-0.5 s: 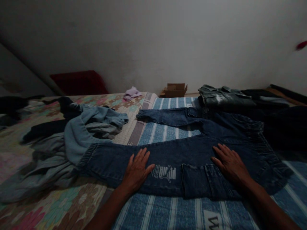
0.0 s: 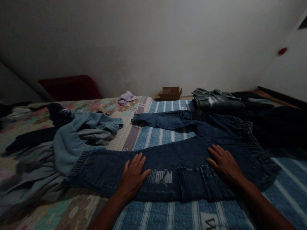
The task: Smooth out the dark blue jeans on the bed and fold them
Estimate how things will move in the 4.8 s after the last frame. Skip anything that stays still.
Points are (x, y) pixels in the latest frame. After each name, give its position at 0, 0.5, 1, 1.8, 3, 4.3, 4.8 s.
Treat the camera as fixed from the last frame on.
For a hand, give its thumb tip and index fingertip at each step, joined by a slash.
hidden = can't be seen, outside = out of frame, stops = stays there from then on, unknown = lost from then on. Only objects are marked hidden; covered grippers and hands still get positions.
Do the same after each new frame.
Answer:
dark blue jeans: (184, 155) (184, 155) (184, 155) (184, 155) (184, 155) (179, 142) (181, 143)
left hand: (148, 170)/(146, 158) (147, 169)/(145, 158) (143, 170)/(140, 158) (149, 166)/(146, 155) (161, 148)/(159, 140) (157, 113)/(158, 112) (154, 97)/(154, 97)
right hand: (208, 159)/(208, 149) (207, 158)/(207, 149) (207, 158)/(207, 149) (207, 158)/(206, 149) (206, 159)/(205, 149) (219, 117)/(218, 118) (221, 115)/(223, 117)

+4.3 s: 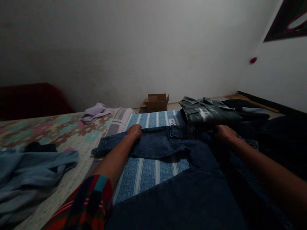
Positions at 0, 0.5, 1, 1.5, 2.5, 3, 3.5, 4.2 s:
dark blue jeans: (170, 190) (171, 205) (171, 223) outside outside outside outside outside
left hand: (139, 133)/(140, 132) (129, 116)/(131, 115) (109, 133)/(113, 131) outside outside outside outside outside
right hand: (217, 135)/(216, 134) (222, 135)/(224, 136) (235, 148)/(238, 149) outside outside outside outside outside

